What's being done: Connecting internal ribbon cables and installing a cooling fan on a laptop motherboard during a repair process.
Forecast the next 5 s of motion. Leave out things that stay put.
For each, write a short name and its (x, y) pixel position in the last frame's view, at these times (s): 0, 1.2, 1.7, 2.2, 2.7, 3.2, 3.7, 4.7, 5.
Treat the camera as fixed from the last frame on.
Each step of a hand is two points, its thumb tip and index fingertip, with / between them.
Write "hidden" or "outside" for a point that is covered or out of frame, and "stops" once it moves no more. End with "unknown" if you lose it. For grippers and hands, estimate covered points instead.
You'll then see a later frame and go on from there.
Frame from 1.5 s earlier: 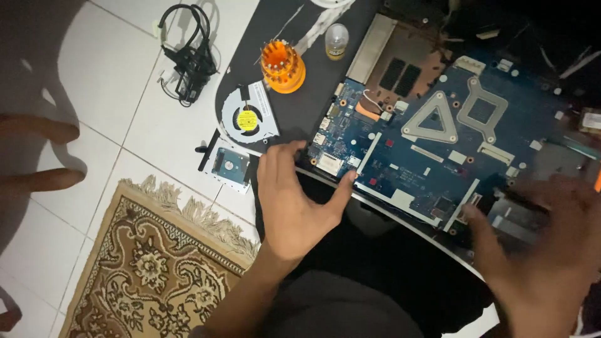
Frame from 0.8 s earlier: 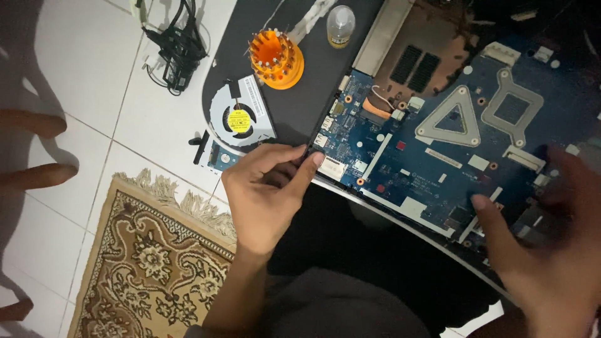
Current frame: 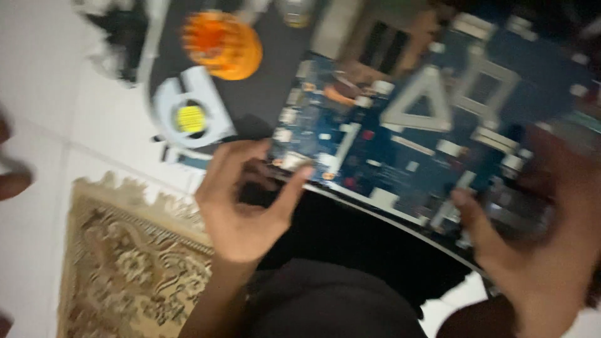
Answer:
blue laptop motherboard: (423, 131) (435, 134) (421, 135) (419, 135) (428, 129) stops
left hand: (306, 165)/(272, 146) (463, 198)/(467, 141) (322, 172)/(268, 145) (319, 167)/(271, 136) (453, 216)/(489, 154) (470, 209)/(518, 148) (479, 212)/(521, 138) (491, 163)/(518, 88) (467, 182)/(486, 86)
right hand: (459, 194)/(532, 131) (500, 228)/(502, 189) (452, 192)/(519, 138) (440, 188)/(526, 140) (523, 199)/(530, 169) (530, 208)/(527, 171) (516, 208)/(543, 168) (503, 198)/(518, 149) (507, 200)/(528, 161)

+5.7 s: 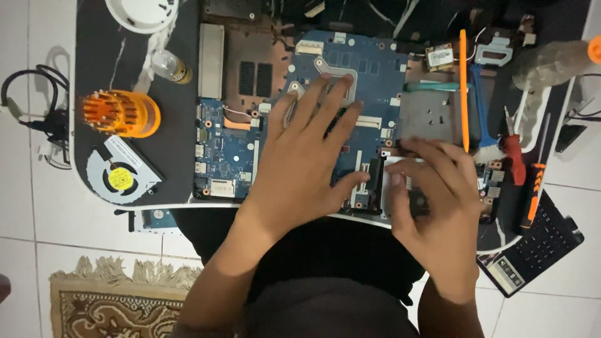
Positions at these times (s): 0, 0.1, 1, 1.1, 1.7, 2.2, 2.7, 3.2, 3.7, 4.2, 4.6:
left hand: (370, 174)/(361, 106) (369, 174)/(362, 107) (339, 218)/(338, 208) (342, 221)/(345, 206) (339, 227)/(347, 211) (342, 225)/(348, 210) (329, 216)/(329, 206) (334, 217)/(334, 204) stops
right hand: (400, 173)/(388, 168) (401, 172)/(388, 167) (350, 207)/(358, 205) (353, 207)/(359, 207) (359, 206)/(354, 200) (356, 207)/(350, 198) (350, 202)/(350, 201) (354, 200)/(353, 208) (357, 199)/(351, 208) (350, 199)/(351, 199) (351, 201)/(350, 198)

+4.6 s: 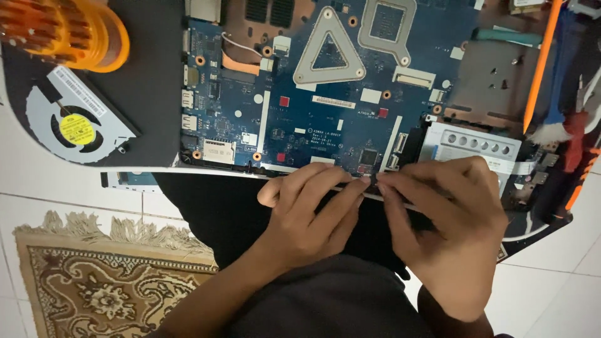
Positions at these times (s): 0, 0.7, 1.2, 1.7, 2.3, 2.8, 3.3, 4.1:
thin black cable with small connector: (373, 178) (374, 179) (374, 181) (374, 193) (370, 192) (371, 187) (373, 184) (377, 183)
left hand: (359, 196)/(364, 181) (360, 192)/(364, 181) (360, 193)/(364, 181) (366, 204)/(369, 196) (366, 198)/(360, 190) (366, 196)/(363, 185) (359, 182)/(366, 182) (358, 177)/(370, 182)
right hand: (384, 181)/(383, 177) (385, 181)/(385, 175) (390, 183)/(383, 177) (384, 204)/(379, 202) (378, 200)/(379, 192) (388, 201)/(379, 198) (375, 190)/(382, 188) (378, 187)/(384, 184)

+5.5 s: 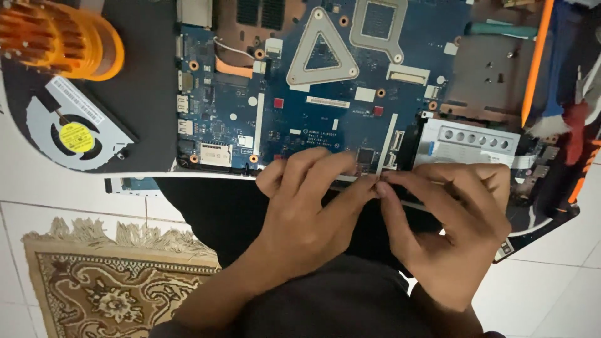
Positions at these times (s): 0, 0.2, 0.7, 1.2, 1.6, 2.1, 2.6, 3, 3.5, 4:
thin black cable with small connector: (378, 179) (380, 183) (375, 187) (372, 190) (367, 185) hidden hidden hidden hidden (368, 178)
left hand: (366, 183)/(373, 180) (375, 191)/(373, 175) (360, 181)/(361, 173) (362, 186)/(364, 185) (359, 188)/(362, 181) (359, 192)/(367, 184) (351, 196)/(376, 179) (358, 189)/(367, 177) (358, 193)/(363, 169) (361, 189)/(361, 167)
right hand: (381, 177)/(386, 175) (381, 180)/(387, 179) (398, 176)/(395, 177) (389, 195)/(383, 186) (377, 192)/(367, 183) (378, 195)/(372, 192) (384, 203)/(378, 191) (379, 198)/(372, 188) (391, 191)/(371, 182) (385, 184)/(372, 184)

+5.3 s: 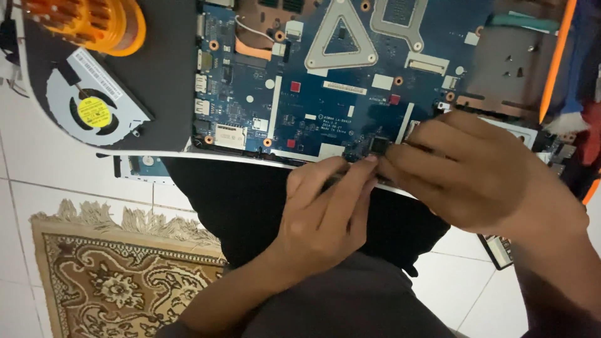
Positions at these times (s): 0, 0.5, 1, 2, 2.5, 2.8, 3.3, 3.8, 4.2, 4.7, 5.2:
left hand: (371, 178)/(372, 161) (365, 179)/(363, 159) (367, 176)/(363, 171) (368, 173)/(360, 175) (360, 176)/(353, 170) (363, 178)/(355, 167) (366, 176)/(356, 164) (367, 175)/(359, 166) (366, 178)/(356, 166) (377, 198)/(375, 175) (372, 187)/(378, 171)
right hand: (387, 180)/(386, 164) (390, 188)/(376, 173) (379, 182)/(379, 165) (372, 172)/(376, 164) (376, 184)/(380, 171) (370, 183)/(381, 171) (382, 177)/(378, 162) (372, 174)/(380, 164) (392, 182)/(384, 166) (548, 188)/(544, 178) (584, 194)/(564, 186)

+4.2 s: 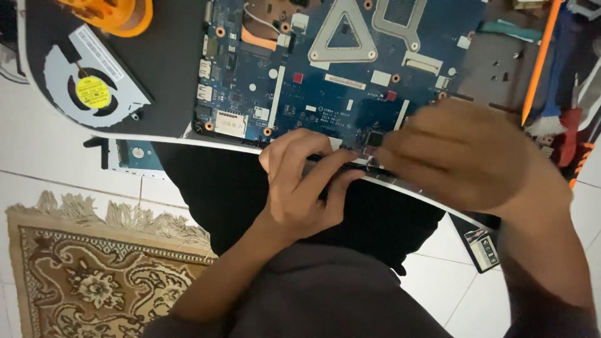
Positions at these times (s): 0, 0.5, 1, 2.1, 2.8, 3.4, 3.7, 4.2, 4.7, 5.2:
left hand: (361, 167)/(352, 156) (371, 188)/(370, 164) (365, 179)/(372, 162) (386, 163)/(392, 118) (382, 159)/(380, 102) (375, 165)/(374, 111) (379, 165)/(375, 116) (380, 165)/(374, 118) (381, 175)/(382, 125) outside
right hand: (385, 172)/(378, 156) (529, 177)/(526, 169) (560, 188)/(542, 182) (574, 170)/(558, 168) (479, 179)/(486, 158) (447, 192)/(493, 119) (436, 193)/(475, 121) (432, 191)/(474, 117) (478, 180)/(517, 102) (565, 42)/outside

